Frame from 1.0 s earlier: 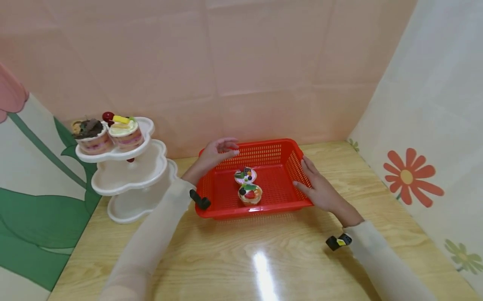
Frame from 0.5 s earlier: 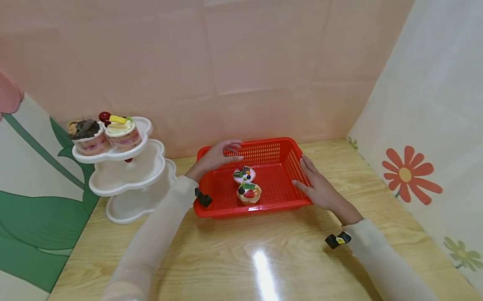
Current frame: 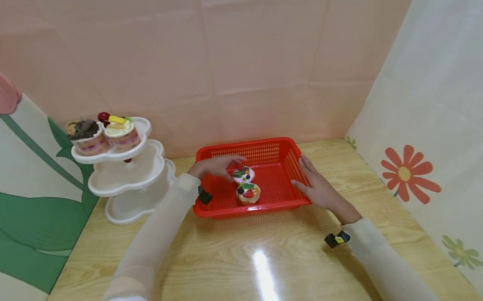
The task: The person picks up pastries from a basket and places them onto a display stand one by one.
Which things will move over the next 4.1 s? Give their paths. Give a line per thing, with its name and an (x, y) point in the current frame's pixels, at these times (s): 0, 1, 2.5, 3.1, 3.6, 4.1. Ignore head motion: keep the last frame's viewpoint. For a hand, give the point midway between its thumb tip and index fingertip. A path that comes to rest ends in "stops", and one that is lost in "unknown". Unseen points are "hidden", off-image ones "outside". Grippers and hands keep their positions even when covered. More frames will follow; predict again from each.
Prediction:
pink-frosted cupcake with fruit: (244, 175) (244, 174) (245, 171) (242, 166) (240, 164) (237, 156)
left hand: (248, 170) (253, 176) (254, 174) (252, 168) (250, 165) (247, 157)

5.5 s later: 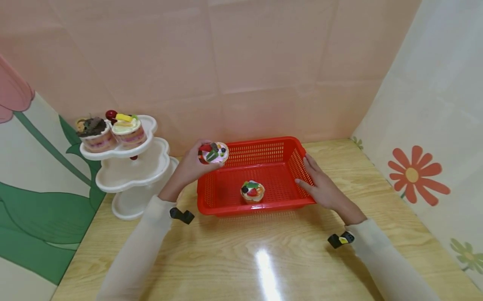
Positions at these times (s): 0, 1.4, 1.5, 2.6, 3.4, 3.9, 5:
pink-frosted cupcake with fruit: (214, 154) (161, 163) (156, 164) (147, 162) stops
left hand: (226, 154) (173, 162) (170, 163) (158, 157) (158, 157) (150, 164) (145, 171)

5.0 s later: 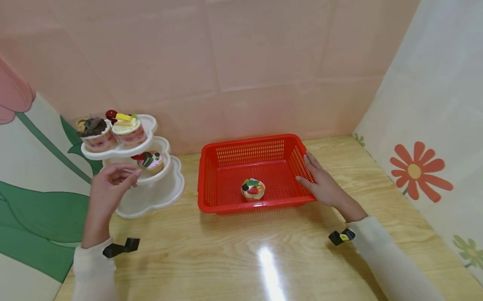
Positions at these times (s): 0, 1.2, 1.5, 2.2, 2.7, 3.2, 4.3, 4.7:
left hand: (146, 170) (222, 167) (235, 169) (254, 169) (259, 178) (258, 180) (259, 190) (258, 191)

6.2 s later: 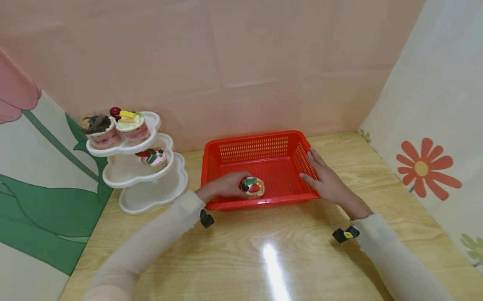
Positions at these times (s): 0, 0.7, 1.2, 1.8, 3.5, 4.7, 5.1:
cream cupcake with strawberry and green leaf: (252, 187) (251, 187) (251, 188) (251, 187) (245, 170) (229, 168) (220, 166)
left hand: (261, 189) (259, 189) (259, 190) (259, 190) (255, 173) (238, 171) (229, 169)

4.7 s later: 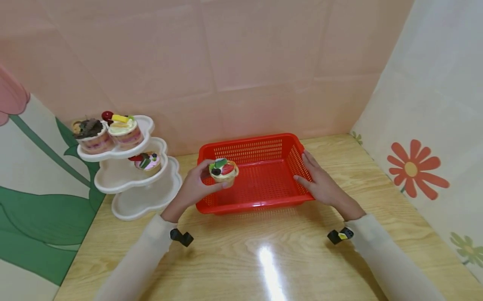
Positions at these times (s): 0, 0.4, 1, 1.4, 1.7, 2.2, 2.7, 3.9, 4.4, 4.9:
cream cupcake with strawberry and green leaf: (223, 171) (214, 169) (195, 173) (184, 175) (176, 175) (160, 176) (137, 177) (110, 176) (107, 173) (107, 172)
left hand: (233, 174) (223, 172) (204, 175) (194, 178) (186, 178) (169, 179) (148, 180) (122, 178) (118, 175) (118, 174)

